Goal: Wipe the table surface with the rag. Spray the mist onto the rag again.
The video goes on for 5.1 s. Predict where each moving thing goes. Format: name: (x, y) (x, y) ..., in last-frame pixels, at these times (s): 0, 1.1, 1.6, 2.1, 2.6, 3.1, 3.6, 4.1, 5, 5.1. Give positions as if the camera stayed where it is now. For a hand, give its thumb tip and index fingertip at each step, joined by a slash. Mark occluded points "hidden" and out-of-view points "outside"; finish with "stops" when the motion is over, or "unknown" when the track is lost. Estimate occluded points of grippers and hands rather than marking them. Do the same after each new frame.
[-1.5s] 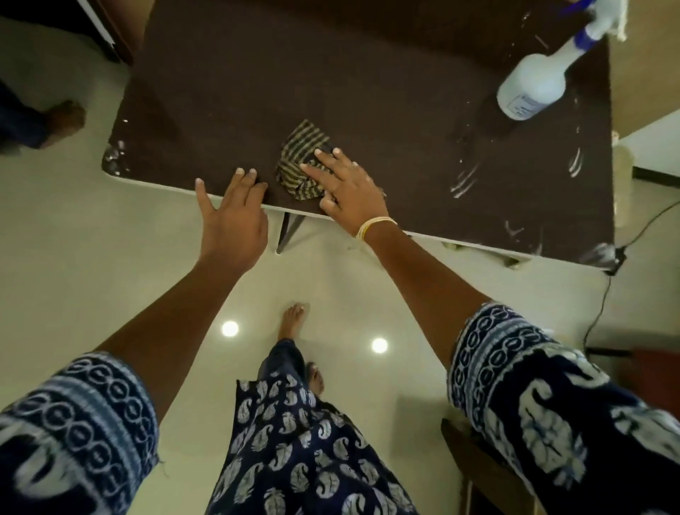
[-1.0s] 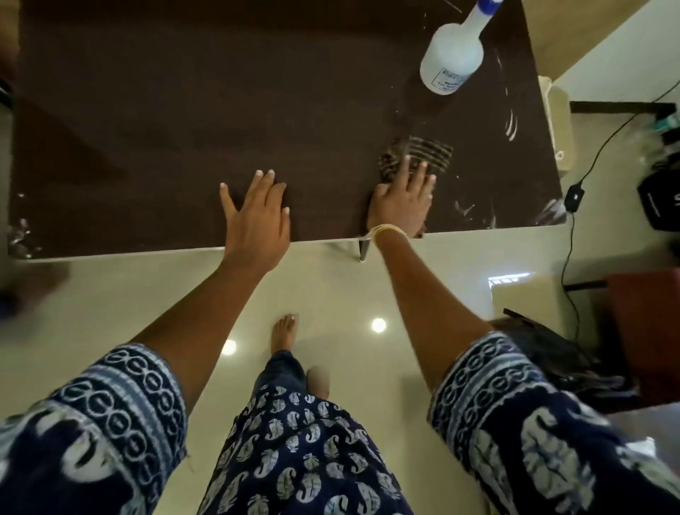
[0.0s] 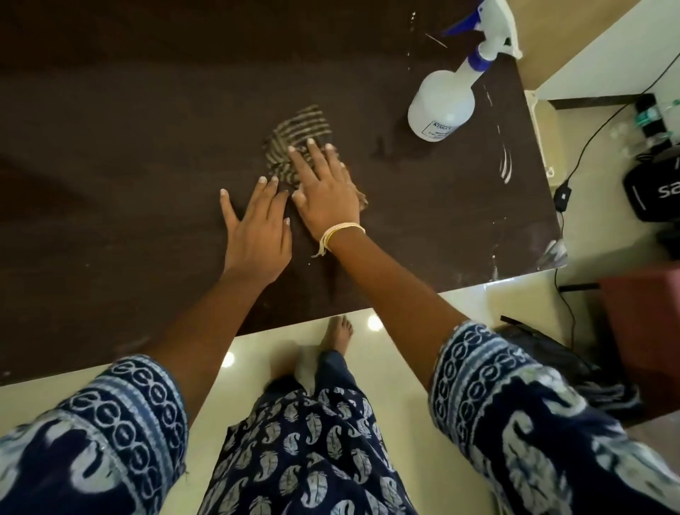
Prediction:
striped brown rag: (303, 154) (371, 128) (274, 248) (354, 323) (460, 245) (412, 145) (374, 94) (359, 91) (320, 100) (312, 99)
white spray bottle with blue trigger: (444, 102) (444, 102) (444, 102) (444, 102) (444, 102) (444, 102) (446, 114) (467, 141) (437, 144) (426, 139)
left hand: (282, 218)/(278, 190) (257, 236)/(253, 209) (233, 285)/(227, 255) (321, 308)/(319, 293) (426, 213)/(436, 234) (407, 107)/(414, 126) (368, 58)/(382, 74) (336, 53)/(362, 67) (290, 64)/(321, 72) (278, 61)/(309, 70)
right hand: (300, 191)/(298, 150) (348, 157)/(361, 122) (305, 269)/(274, 254) (377, 314)/(358, 316) (484, 257)/(452, 234) (451, 125)/(441, 133) (443, 29)/(438, 34) (418, 46)/(410, 73) (384, 46)/(371, 57) (366, 33)/(352, 43)

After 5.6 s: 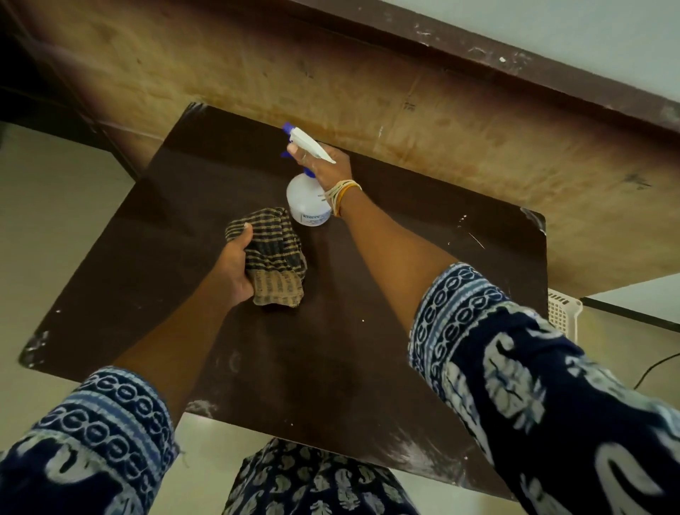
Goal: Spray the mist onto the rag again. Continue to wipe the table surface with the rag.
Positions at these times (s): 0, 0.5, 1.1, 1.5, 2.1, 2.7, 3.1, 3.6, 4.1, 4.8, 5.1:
striped brown rag: (273, 256) (300, 269) (492, 255) (451, 268) (450, 209) (472, 218) (377, 183) (460, 207) (359, 210) (313, 320) (288, 343)
left hand: (256, 228)/(273, 240) (293, 239)/(309, 251) (418, 255)/(425, 254) (399, 242)/(399, 229) (394, 248)/(394, 232) (395, 247)/(393, 231) (394, 249)/(394, 233) (382, 253)/(380, 239) (294, 288)/(292, 271) (206, 405)/(209, 377) (133, 420)/(131, 388)
right hand: (292, 156)/(299, 154) (309, 218)/(315, 227) (475, 248)/(479, 255) (429, 274)/(434, 253) (424, 205)/(438, 188) (452, 210)/(471, 198) (376, 194)/(374, 174) (444, 205)/(461, 191) (352, 224)/(346, 204) (307, 334)/(301, 307) (275, 357)/(276, 326)

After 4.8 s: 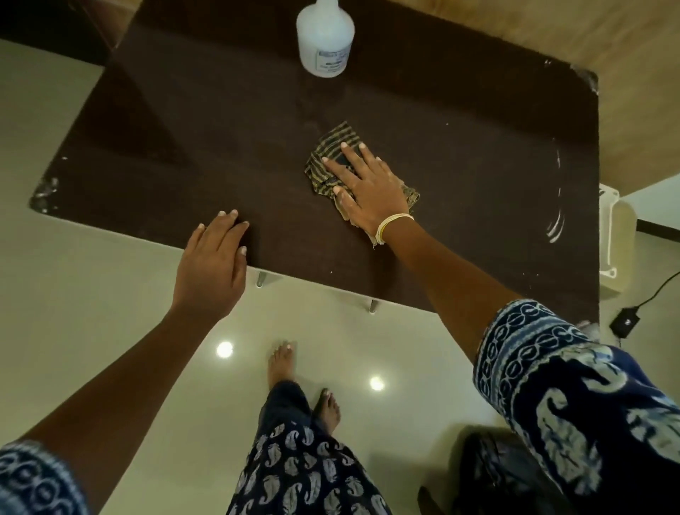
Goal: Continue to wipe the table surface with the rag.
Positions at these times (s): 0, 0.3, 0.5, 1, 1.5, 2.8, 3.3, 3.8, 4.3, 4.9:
striped brown rag: (346, 172) (322, 194) (306, 194) (163, 217) (311, 278) (340, 220) (461, 252) (489, 241) (435, 178) (502, 149)
left hand: (240, 245)/(240, 224) (164, 262)/(157, 234) (132, 276)/(112, 235) (118, 282)/(105, 231) (186, 270)/(190, 224) (302, 218)/(313, 191) (305, 217)/(318, 189) (347, 213)/(353, 185) (400, 185)/(400, 159) (418, 164)/(417, 139)
right hand: (341, 187)/(332, 158) (309, 209)/(306, 177) (285, 202)/(293, 170) (166, 246)/(149, 215) (332, 301)/(309, 294) (306, 245)/(320, 215) (432, 257)/(461, 229) (450, 260)/(490, 225) (429, 202)/(441, 162) (461, 179)/(484, 135)

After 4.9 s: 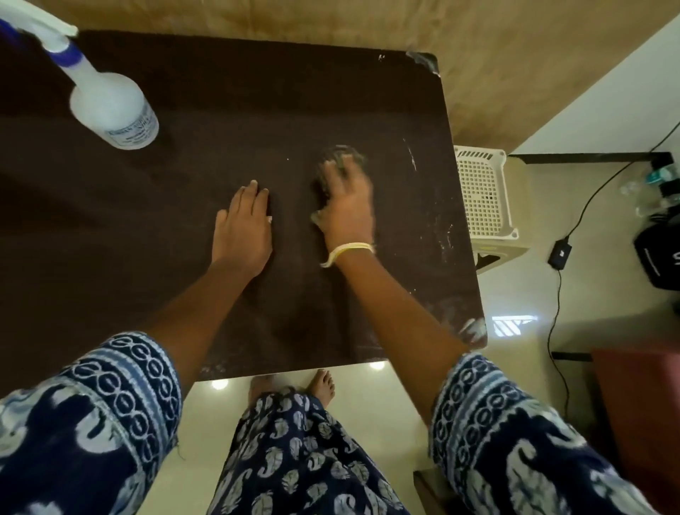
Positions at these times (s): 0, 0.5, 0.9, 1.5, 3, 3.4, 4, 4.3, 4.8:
striped brown rag: (343, 175) (420, 148) (288, 104) (284, 102) (246, 98) (348, 61) (427, 90) (451, 130) (374, 124)
left hand: (263, 215)/(256, 187) (266, 154)/(254, 128) (262, 157)/(252, 130) (262, 157)/(251, 131) (255, 154)/(244, 131) (256, 155)/(246, 127) (329, 146)/(320, 126) stops
right hand: (316, 215)/(320, 167) (403, 168)/(418, 136) (285, 133)/(273, 97) (290, 128)/(270, 93) (253, 115)/(231, 91) (347, 82)/(340, 46) (420, 110)/(422, 82) (444, 137)/(457, 115) (381, 146)/(377, 128)

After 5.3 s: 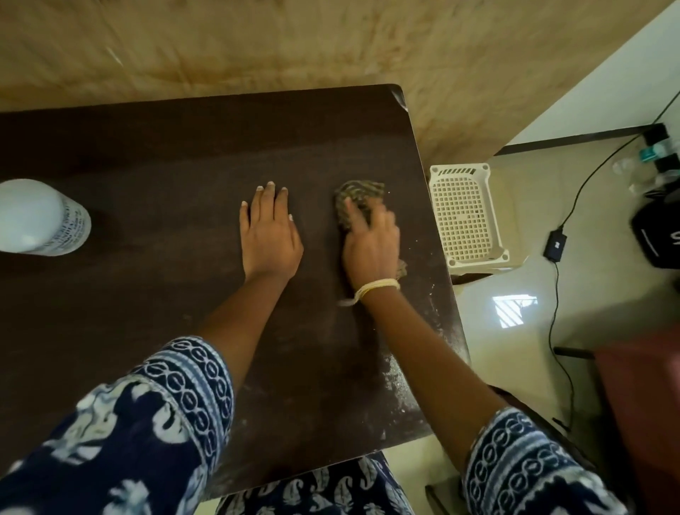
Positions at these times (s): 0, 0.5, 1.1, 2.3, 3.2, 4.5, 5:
striped brown rag: (363, 212) (432, 226) (396, 232) (368, 293) (402, 342) (268, 347) (420, 338)
left hand: (285, 218)/(278, 192) (276, 263)/(271, 236) (219, 311)/(211, 282) (243, 350)/(237, 318) (190, 465)/(177, 428) (117, 499)/(94, 462) (298, 435)/(284, 396)
right hand: (356, 232)/(352, 202) (400, 236)/(410, 218) (378, 253)/(384, 221) (374, 322)/(373, 291) (395, 365)/(401, 331) (276, 375)/(270, 335) (409, 352)/(428, 323)

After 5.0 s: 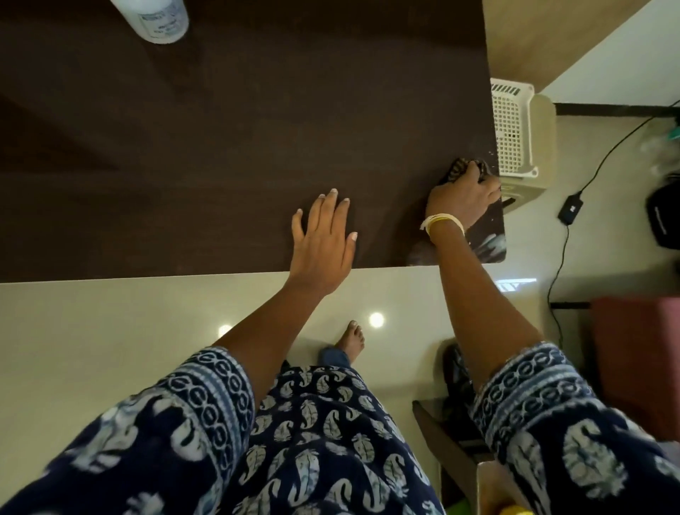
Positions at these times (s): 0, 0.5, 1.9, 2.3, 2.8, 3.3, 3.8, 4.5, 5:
striped brown rag: (465, 176) (457, 124) (477, 298) (473, 316) (517, 287) (488, 263) (513, 229) (492, 239) (462, 261)
left hand: (350, 234)/(340, 205) (368, 225)/(355, 198) (503, 274)/(488, 285) (484, 292)/(484, 294) (471, 243)/(474, 243) (408, 236)/(410, 212) stops
right hand: (453, 187)/(474, 164) (448, 148)/(457, 118) (508, 275)/(481, 262) (522, 311)/(534, 307) (556, 285)/(560, 276) (517, 203)/(500, 197) (497, 253)/(515, 224) (495, 260)/(490, 233) (445, 259)/(460, 247)

